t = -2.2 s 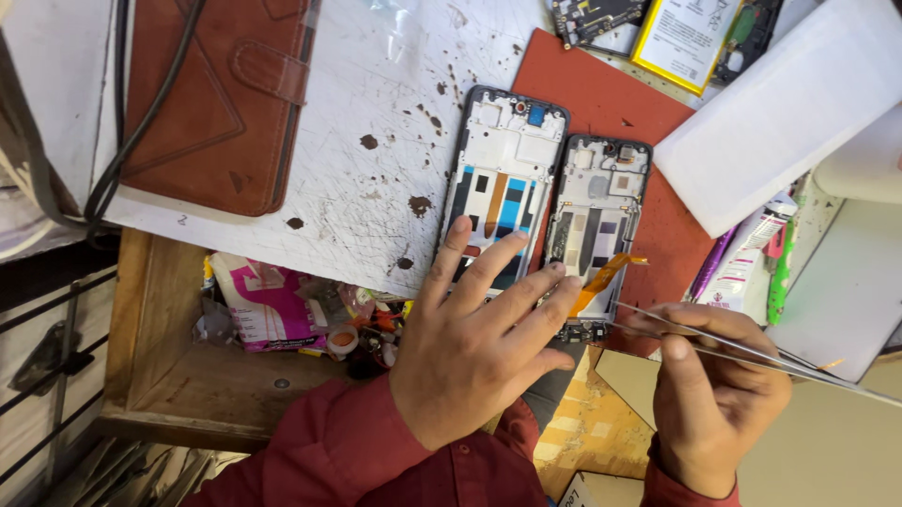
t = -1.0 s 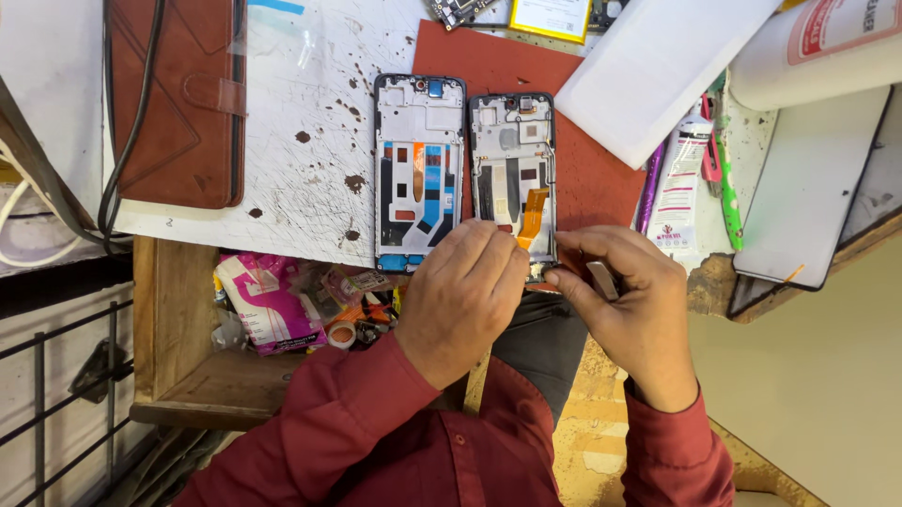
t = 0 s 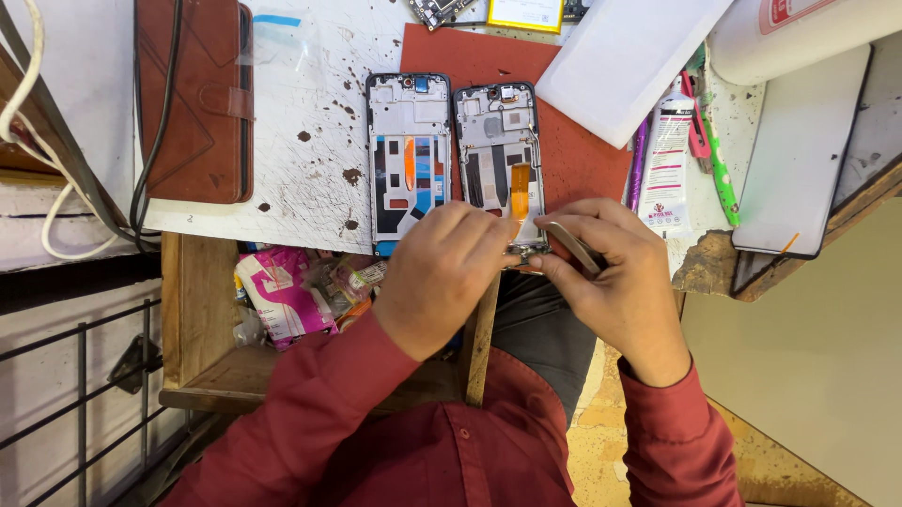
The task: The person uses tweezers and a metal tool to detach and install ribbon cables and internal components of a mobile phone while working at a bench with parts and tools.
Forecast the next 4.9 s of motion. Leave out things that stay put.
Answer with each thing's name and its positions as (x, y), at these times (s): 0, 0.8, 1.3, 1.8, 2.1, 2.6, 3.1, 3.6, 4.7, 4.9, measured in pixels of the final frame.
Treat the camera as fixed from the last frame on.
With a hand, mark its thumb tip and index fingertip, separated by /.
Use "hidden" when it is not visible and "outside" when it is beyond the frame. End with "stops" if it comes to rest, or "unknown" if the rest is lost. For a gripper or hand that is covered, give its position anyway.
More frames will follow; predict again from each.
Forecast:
metal tweezers: (572, 246) (570, 197) (657, 216) (591, 236) (595, 231) (592, 236) (590, 240) (587, 235) (586, 242) (569, 244)
orange ribbon cable with small circuit board: (520, 208) (513, 230) (507, 209) (514, 206) (514, 206) (527, 196) stops
left hand: (506, 253)/(510, 218) (494, 261)/(496, 205) (495, 259)/(488, 228) (498, 251)/(493, 244) (498, 244)/(491, 242) (512, 242)/(510, 228) (520, 243)/(515, 236) (523, 233)/(518, 227) (506, 248)/(520, 232) (511, 248)/(524, 229)
right hand: (543, 261)/(547, 222) (534, 218)/(534, 213) (602, 205)/(588, 216) (526, 268)/(541, 218) (525, 266)/(542, 221) (525, 268)/(544, 223) (526, 268)/(545, 222) (525, 268)/(545, 223) (547, 252)/(552, 228) (559, 244)/(557, 228)

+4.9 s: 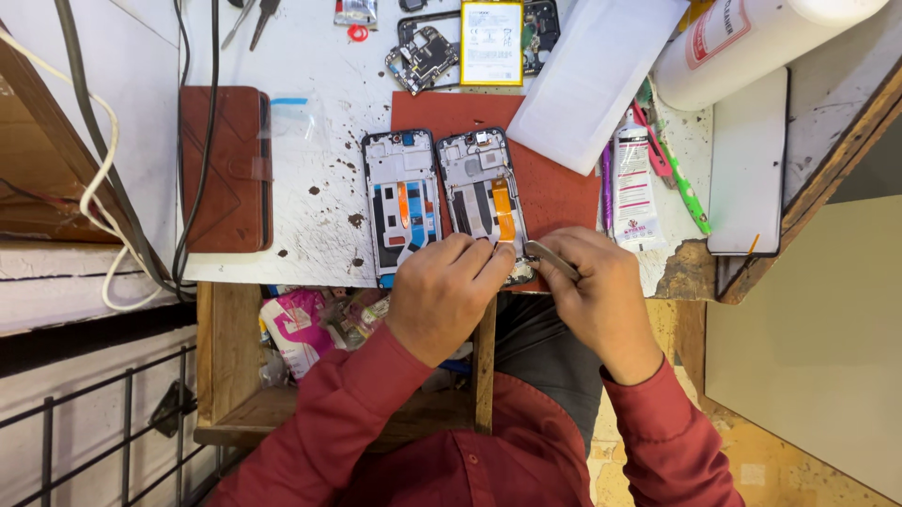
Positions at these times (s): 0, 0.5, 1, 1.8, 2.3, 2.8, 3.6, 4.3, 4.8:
white phone frame with blue strips: (403, 207) (403, 207) (403, 207) (403, 207) (403, 207) (403, 207) (403, 207) (403, 207) (368, 194)
metal tweezers: (555, 263) (552, 250) (569, 234) (567, 214) (575, 207) stops
orange ribbon cable with small circuit board: (505, 221) (509, 216) (503, 214) (497, 213) (498, 228) (503, 244) (513, 245) (508, 231) (525, 219)
left hand: (497, 269)/(506, 251) (498, 260)/(507, 241) (492, 253)/(508, 232) (490, 260)/(501, 234) (496, 279)/(495, 249) (499, 289)/(504, 254) (404, 220)/(402, 225) (386, 227)/(350, 215) (400, 246)/(349, 173)
right hand: (545, 264)/(539, 250) (540, 257)/(544, 246) (538, 247)/(537, 230) (531, 227)/(529, 207) (578, 223)/(588, 194) (526, 274)/(523, 291) (536, 280)/(534, 296) (463, 279)/(551, 197) (531, 255)/(573, 166)

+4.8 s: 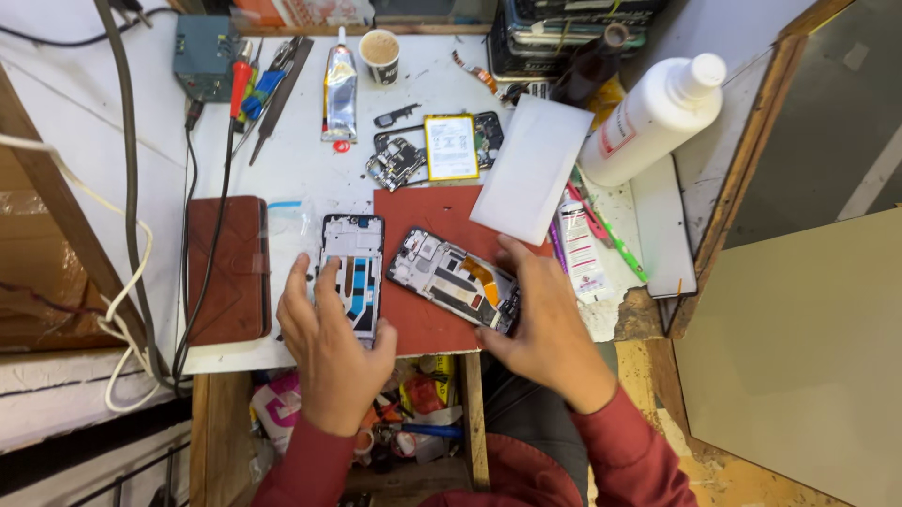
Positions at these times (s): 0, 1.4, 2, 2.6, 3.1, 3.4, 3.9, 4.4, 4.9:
grey phone frame with black patches: (454, 282) (428, 285) (431, 266) stops
orange ribbon cable with small circuit board: (488, 286) (440, 258) (454, 256) stops
left hand: (381, 321)/(332, 263) (453, 337)/(368, 280) (427, 348)/(399, 305) (404, 332)/(403, 329) (411, 323)/(384, 287) (406, 321)/(383, 279) (403, 318)/(379, 276) stops
right hand: (496, 316)/(518, 239) (465, 323)/(463, 305) (427, 318)/(427, 302) (456, 344)/(452, 332) (429, 318)/(429, 303) stops

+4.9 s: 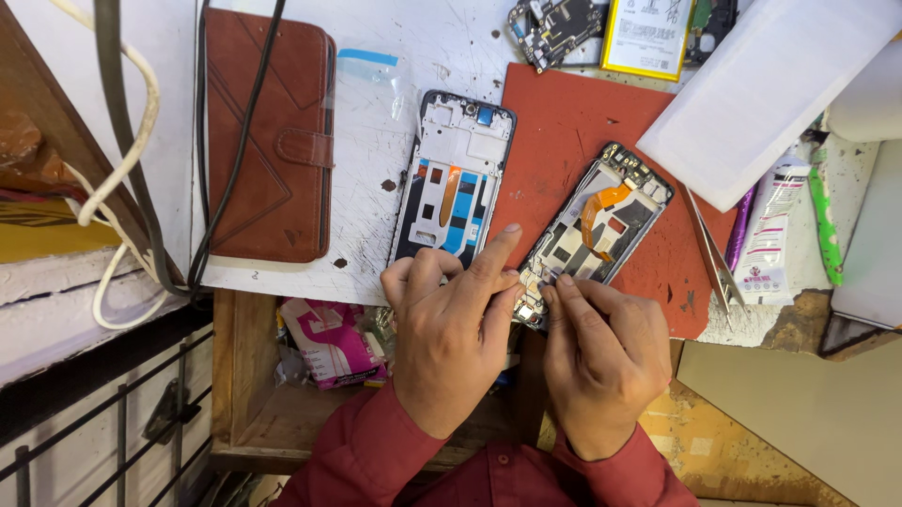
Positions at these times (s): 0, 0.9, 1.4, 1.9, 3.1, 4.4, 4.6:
grey phone frame with black patches: (592, 235) (590, 244) (591, 255) (592, 254) (572, 263) (572, 248) (576, 264)
orange ribbon cable with small circuit board: (596, 206) (596, 206) (596, 206) (596, 206) (584, 208) (777, 280) (878, 360)
left hand: (518, 287)/(512, 226) (515, 289)/(505, 227) (515, 294)/(505, 232) (515, 293)/(505, 231) (595, 368)/(518, 260) (561, 326)/(515, 249) (562, 340)/(519, 226)
right hand: (551, 288)/(562, 279) (566, 301)/(548, 266) (569, 284)/(564, 261) (580, 279)/(578, 254) (643, 201)/(663, 170) (855, 286)/(882, 263) outside

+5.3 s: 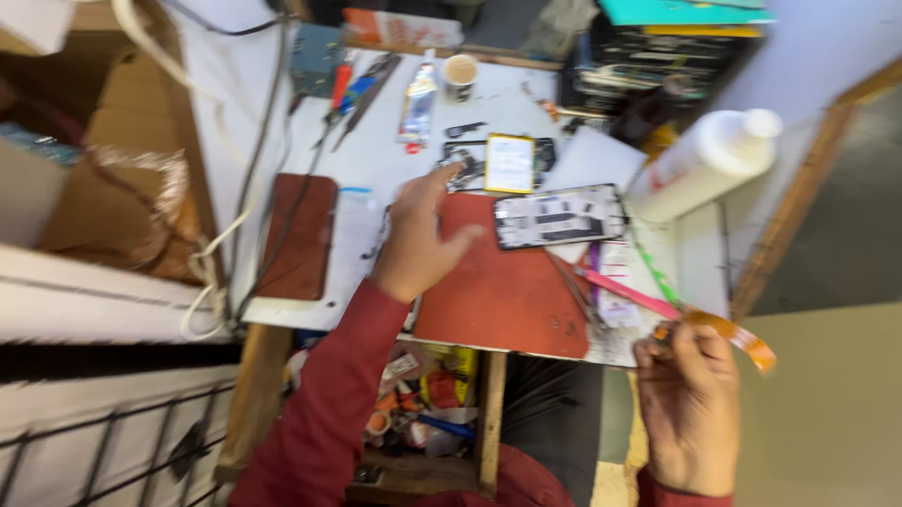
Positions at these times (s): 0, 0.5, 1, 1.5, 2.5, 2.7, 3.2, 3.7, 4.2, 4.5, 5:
grey phone frame with black patches: (558, 217) (558, 217) (558, 217) (558, 217) (558, 217) (558, 217) (558, 217) (558, 217) (558, 217) (558, 217) (584, 218)
white phone frame with blue strips: (406, 279) (412, 282) (443, 284) (448, 280) (444, 271) (444, 270) (441, 262) (440, 260) (441, 257) (445, 265) (461, 259)
metal tweezers: (576, 292) (576, 292) (576, 292) (594, 300) (628, 318) (600, 347) (530, 352) (524, 351) (532, 354) (601, 360) (718, 374)
orange ribbon cable with small circuit board: (722, 330) (674, 322) (569, 317) (510, 294) (513, 271) stops
left hand: (469, 240)/(453, 175) (387, 292)/(374, 271) (431, 312)/(401, 263) (428, 300)/(418, 283) (431, 318)/(421, 301) (460, 341)/(447, 308) (459, 332)/(449, 310) (459, 332)/(449, 311) (461, 331)/(450, 310) (473, 333)/(459, 309) (565, 236)/(617, 153)
right hand: (688, 330)/(685, 324) (639, 336)/(640, 329) (575, 330)/(575, 319) (530, 311)/(532, 305) (631, 346)/(638, 339) (583, 353)/(586, 339) (509, 342)/(521, 335) (502, 344)/(512, 335) (515, 354)/(524, 351) (580, 352)/(590, 345) (714, 366)/(687, 362)

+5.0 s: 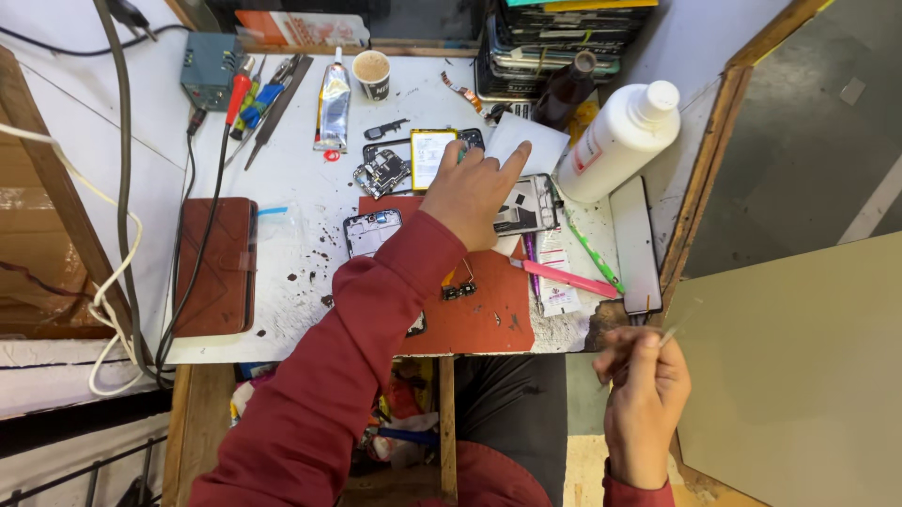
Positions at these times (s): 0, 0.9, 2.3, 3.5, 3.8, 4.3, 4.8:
grey phone frame with black patches: (510, 207) (376, 307) (461, 287) (456, 278) (452, 279) stops
metal tweezers: (655, 342) hidden (559, 284) stops
pink utility knife: (567, 277) (546, 281) (587, 340) (579, 350) stops
left hand: (494, 229)/(526, 139) (401, 335)/(371, 296) (459, 319)/(446, 276) (457, 313)/(436, 267) (469, 323)/(450, 286) stops
right hand: (650, 335)/(626, 336) (549, 296)/(538, 293) (500, 353)/(492, 338) (497, 347)/(486, 330) stops

